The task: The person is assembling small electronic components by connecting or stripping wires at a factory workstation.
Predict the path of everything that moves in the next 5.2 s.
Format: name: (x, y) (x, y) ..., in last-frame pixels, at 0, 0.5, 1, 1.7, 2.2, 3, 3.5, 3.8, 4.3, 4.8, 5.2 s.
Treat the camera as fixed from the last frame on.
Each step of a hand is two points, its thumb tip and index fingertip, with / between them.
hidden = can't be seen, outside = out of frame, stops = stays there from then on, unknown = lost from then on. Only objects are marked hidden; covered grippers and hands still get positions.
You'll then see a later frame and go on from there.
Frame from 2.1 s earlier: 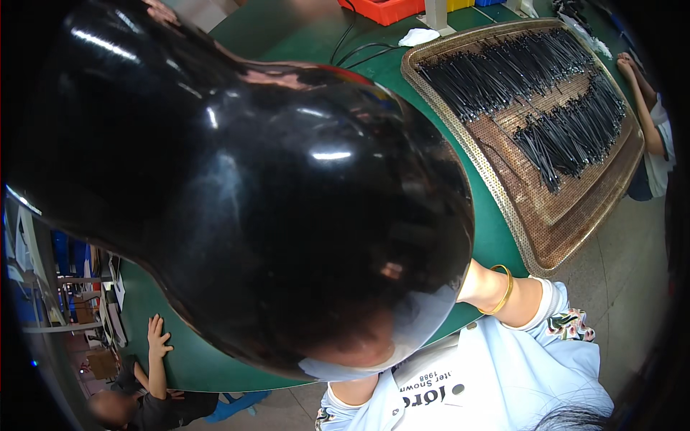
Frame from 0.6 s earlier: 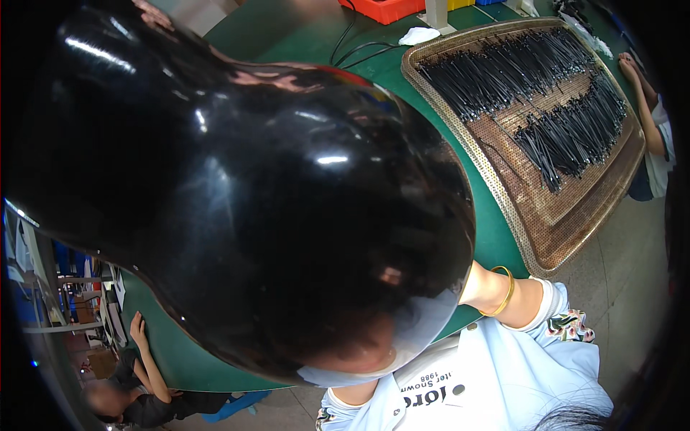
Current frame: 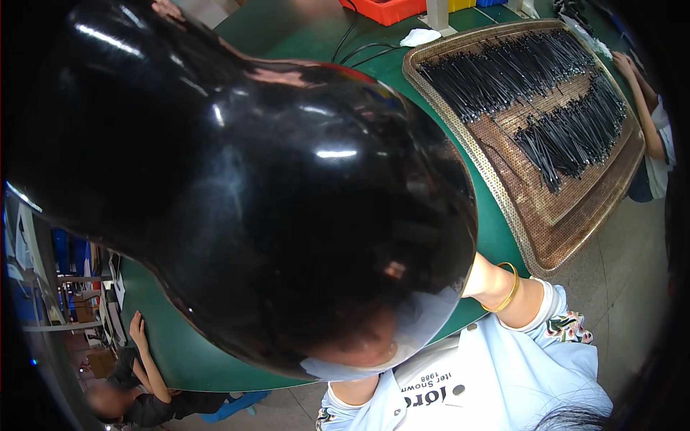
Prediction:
left hand: (378, 288)/(367, 274) (372, 288)/(364, 274) (368, 294)/(363, 299) (372, 290)/(359, 267) (376, 291)/(357, 268) (375, 290)/(364, 276) (372, 289)/(361, 274) (372, 287)/(360, 273) (373, 290)/(365, 278) (373, 288)/(364, 275) (377, 290)/(369, 285)
right hand: (393, 289)/(374, 273) (389, 282)/(378, 274) (388, 287)/(381, 276) (393, 282)/(378, 270) (390, 281)/(377, 269) (392, 279)/(381, 268) (398, 274)/(380, 262) (400, 275)/(382, 266) (396, 273)/(391, 267) (401, 269)/(383, 260) (396, 273)/(378, 269)

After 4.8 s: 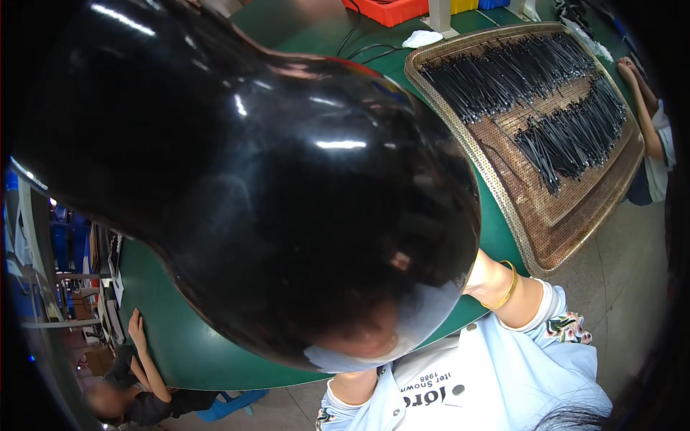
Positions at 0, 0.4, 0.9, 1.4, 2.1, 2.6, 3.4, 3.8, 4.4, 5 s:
right hand: (400, 270)/(382, 260) (395, 273)/(377, 269) (389, 275)/(374, 274) (392, 276)/(376, 275) (384, 276)/(370, 274) (384, 276)/(370, 276) (388, 276)/(376, 272) (391, 281)/(378, 277) (393, 293)/(379, 281) (389, 268)/(380, 263)

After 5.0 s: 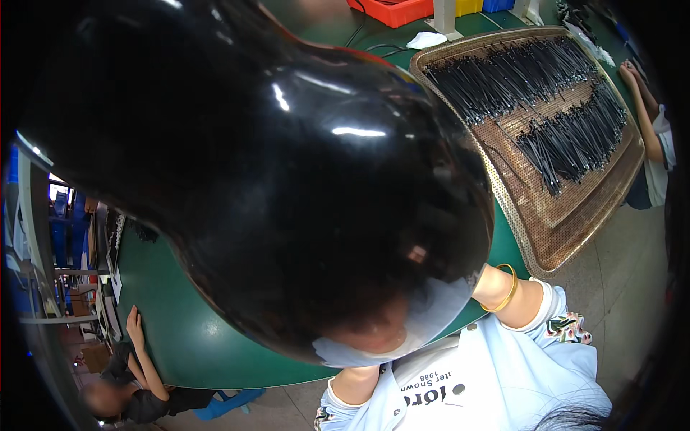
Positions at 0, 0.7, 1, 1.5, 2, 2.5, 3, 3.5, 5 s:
left hand: (384, 286)/(373, 281) (395, 289)/(385, 280) (392, 286)/(382, 273) (381, 293)/(366, 275) (384, 290)/(371, 275) (374, 289)/(370, 277) (373, 290)/(370, 281) (373, 286)/(367, 280) (367, 289)/(362, 282)
right hand: (393, 267)/(384, 262) (393, 294)/(383, 279) (401, 270)/(387, 261) (398, 283)/(382, 265) (395, 286)/(381, 274) (396, 283)/(378, 272) (392, 286)/(381, 277) stops

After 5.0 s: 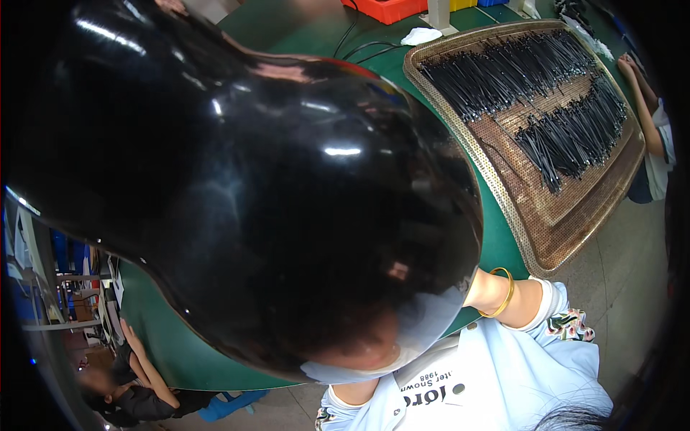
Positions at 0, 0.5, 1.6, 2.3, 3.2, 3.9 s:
left hand: (365, 291)/(360, 284) (366, 292)/(365, 287) (348, 278)/(338, 271) (367, 276)/(365, 274) (380, 286)/(370, 270) (375, 290)/(364, 271)
right hand: (390, 289)/(379, 280) (390, 291)/(378, 284) (372, 278)/(367, 282) (387, 271)/(373, 252) (389, 276)/(389, 266) (390, 288)/(379, 275)

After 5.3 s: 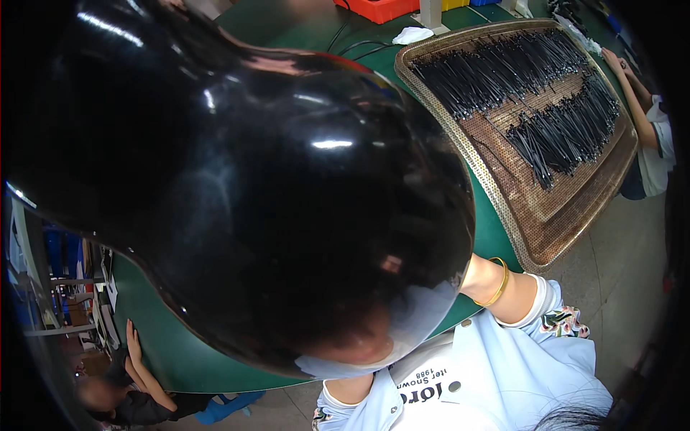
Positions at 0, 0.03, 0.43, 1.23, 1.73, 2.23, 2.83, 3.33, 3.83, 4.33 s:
left hand: (360, 289)/(352, 275) (361, 286)/(352, 273) (362, 287)/(350, 275) (367, 288)/(359, 286) (363, 286)/(356, 280) (364, 287)/(358, 279) (365, 284)/(360, 275) (371, 285)/(366, 284) (383, 287)/(371, 273) (362, 285)/(350, 270)
right hand: (383, 273)/(370, 272) (385, 272)/(372, 271) (383, 273)/(371, 272) (387, 290)/(375, 278) (387, 280)/(378, 270) (389, 267)/(382, 260) (391, 281)/(372, 269) (388, 281)/(373, 274) (384, 288)/(373, 275) (389, 275)/(376, 268)

